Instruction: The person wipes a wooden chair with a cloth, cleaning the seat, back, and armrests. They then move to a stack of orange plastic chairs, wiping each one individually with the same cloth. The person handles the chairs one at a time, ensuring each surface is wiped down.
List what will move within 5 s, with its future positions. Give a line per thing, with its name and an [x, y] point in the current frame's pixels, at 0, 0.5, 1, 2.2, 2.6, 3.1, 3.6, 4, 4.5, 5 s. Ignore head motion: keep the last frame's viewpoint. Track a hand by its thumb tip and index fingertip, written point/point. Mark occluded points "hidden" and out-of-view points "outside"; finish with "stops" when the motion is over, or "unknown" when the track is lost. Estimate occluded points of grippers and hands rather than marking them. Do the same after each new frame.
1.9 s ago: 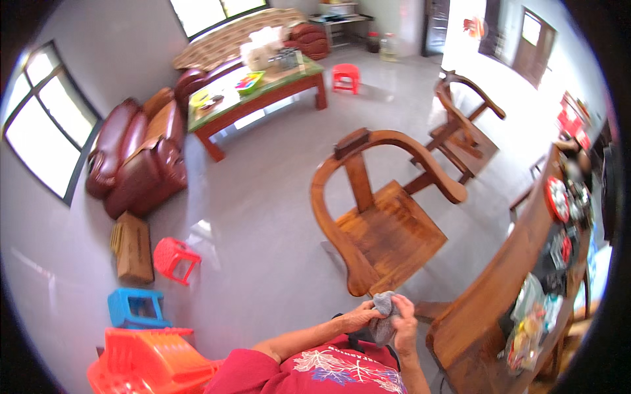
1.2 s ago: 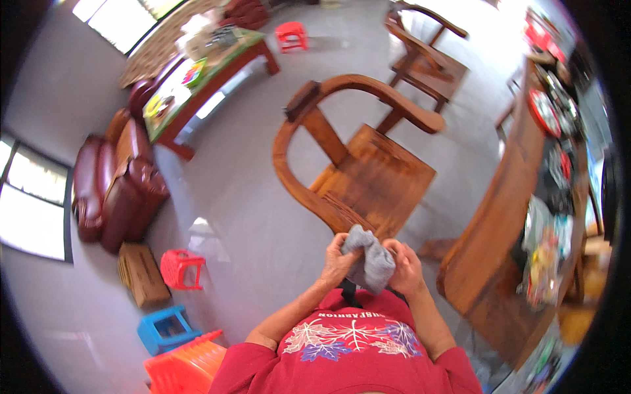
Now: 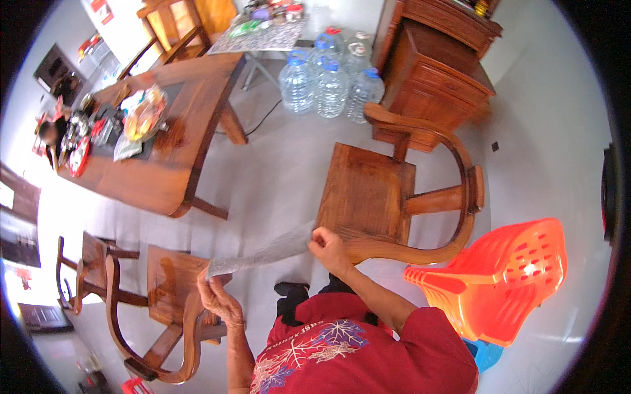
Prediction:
gray cloth: [268, 252] [357, 280] [440, 270] [449, 246] [367, 246] [437, 248] [379, 246] [398, 208] [357, 207] [363, 159]
left hand: [212, 275]/[213, 267] [344, 254]/[346, 248] [355, 251]/[351, 251] [351, 238]/[348, 240] [308, 247]/[322, 249] [345, 239]/[342, 242] [334, 246]/[331, 249] [338, 253]/[338, 254] [337, 251]/[341, 254] [341, 249]/[344, 254]
right hand: [307, 244]/[309, 239] [358, 296]/[346, 283] [450, 268]/[455, 254] [414, 254]/[419, 255] [338, 259]/[336, 248] [402, 252]/[407, 248] [352, 252]/[353, 254] [400, 198]/[396, 202] [344, 224]/[344, 214] [346, 165]/[346, 155]

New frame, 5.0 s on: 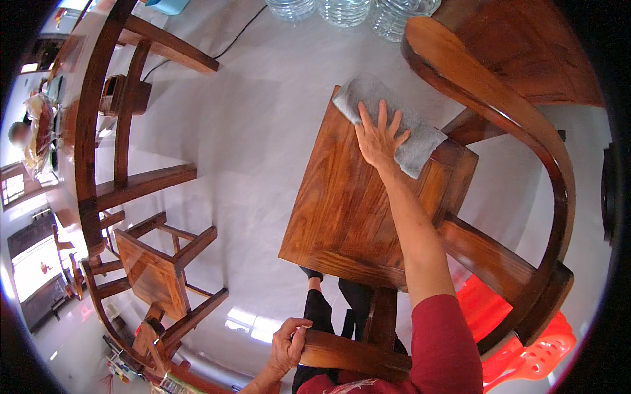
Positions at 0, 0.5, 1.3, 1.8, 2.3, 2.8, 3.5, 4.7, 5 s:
gray cloth: [390, 126] [330, 235] [424, 180] [439, 178] [359, 210] [373, 240] [397, 255] [304, 239] [338, 166]
right hand: [357, 130]/[359, 111] [322, 265]/[309, 258] [397, 193]/[412, 175] [426, 180]/[438, 165] [345, 222]/[348, 202] [364, 252]/[363, 239] [393, 263]/[400, 252] [289, 254]/[282, 247] [329, 184]/[325, 165]

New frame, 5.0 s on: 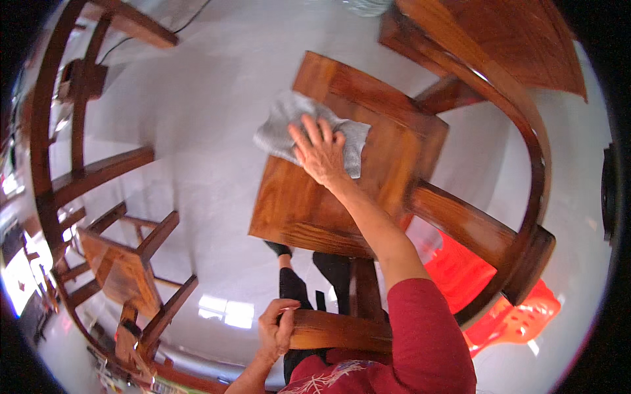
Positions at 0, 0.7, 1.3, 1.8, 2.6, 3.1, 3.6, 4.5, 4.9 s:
gray cloth: [310, 135] [422, 196] [469, 215] [498, 226] [525, 226] [521, 226] [454, 308] [516, 200] [527, 148]
left hand: [291, 309]/[297, 304] [282, 301]/[290, 300] [281, 296]/[289, 295] [276, 289]/[283, 288] [272, 285]/[279, 285] [262, 281]/[269, 280] [265, 270]/[272, 269] [270, 282]/[273, 280] [275, 292]/[277, 286]
right hand: [300, 154]/[296, 134] [426, 217]/[426, 198] [467, 234]/[466, 217] [497, 247]/[505, 230] [520, 239]/[532, 217] [537, 218]/[520, 208] [437, 308]/[462, 302] [509, 215]/[524, 200] [518, 155]/[536, 154]

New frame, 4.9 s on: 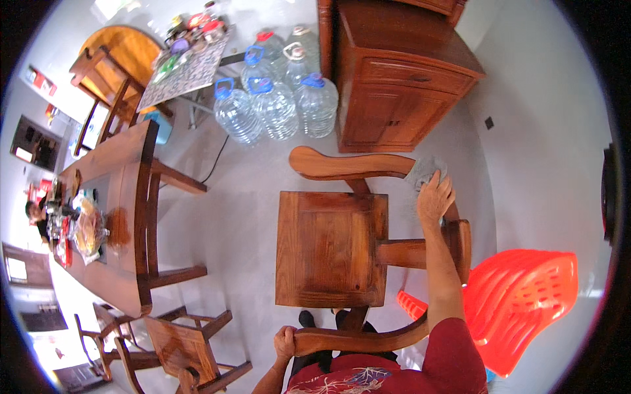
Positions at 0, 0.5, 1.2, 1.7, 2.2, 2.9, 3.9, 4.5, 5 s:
gray cloth: [428, 175] [323, 174] [413, 174] [322, 162] [292, 271] [300, 215] [335, 211] [382, 221] [381, 217]
left hand: [291, 329]/[294, 329] [293, 334]/[297, 334] [294, 332]/[299, 333] [294, 332]/[300, 332] [298, 336]/[307, 339] [283, 331]/[284, 330] [301, 288]/[281, 266] stops
right hand: [424, 185]/[438, 172] [298, 171]/[296, 155] [409, 155]/[416, 161] [313, 163]/[316, 160] [291, 289]/[284, 277] [280, 230]/[283, 229] [326, 222]/[328, 206] [369, 225]/[383, 216] [368, 233]/[377, 217]

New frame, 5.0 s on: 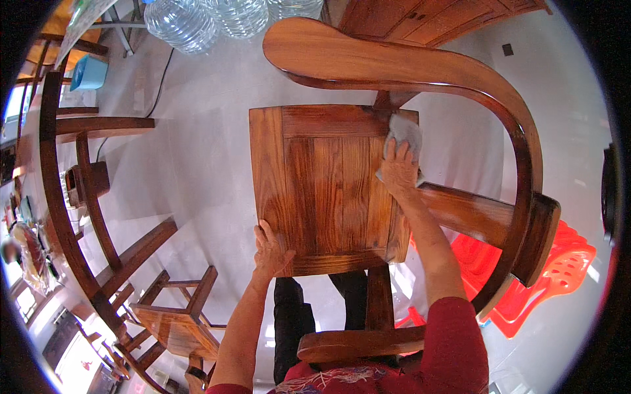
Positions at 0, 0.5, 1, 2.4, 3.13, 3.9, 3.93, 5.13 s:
gray cloth: [402, 143] [452, 193] [478, 201] [358, 193] [376, 225] [526, 268] [527, 268] [518, 237]
wooden armchair with curved back: [363, 192] [363, 192] [363, 192] [363, 192] [363, 192] [361, 192] [363, 192] [304, 179]
left hand: [293, 254]/[260, 222] [292, 252]/[262, 222] [288, 251]/[263, 219] [291, 246]/[267, 221] [274, 268]/[273, 260] [291, 222]/[277, 209] [290, 221]/[278, 209] [226, 205]/[226, 197]
right hand: [384, 165]/[396, 143] [441, 194]/[448, 188] [469, 196]/[475, 191] [336, 214]/[343, 191] [379, 241]/[375, 234] [540, 243]/[542, 227] [540, 241]/[542, 225] [544, 207]/[524, 188]

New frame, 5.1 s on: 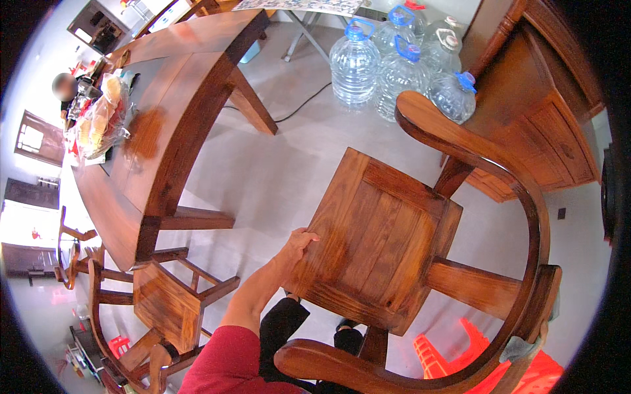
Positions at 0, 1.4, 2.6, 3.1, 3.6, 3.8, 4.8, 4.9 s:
gray cloth: [523, 345] [491, 314] [446, 325] [486, 255] [482, 171] [494, 189] [403, 132] [429, 132]
wooden armchair with curved back: [400, 254] [376, 242] [363, 250] [381, 250] [379, 242] [372, 238] [365, 241] [368, 233]
left hand: [318, 238]/[318, 233] [376, 359]/[386, 325] [426, 356]/[419, 333] [454, 346]/[438, 320] [456, 347]/[441, 322] [458, 343]/[444, 319] [448, 359]/[435, 343] [446, 356]/[431, 340]
right hand: [547, 323]/[537, 311] [505, 302]/[500, 287] [473, 325]/[475, 314] [487, 261]/[492, 240] [481, 166]/[479, 145] [491, 185]/[492, 161] [385, 117]/[388, 124] [412, 120]/[415, 127]

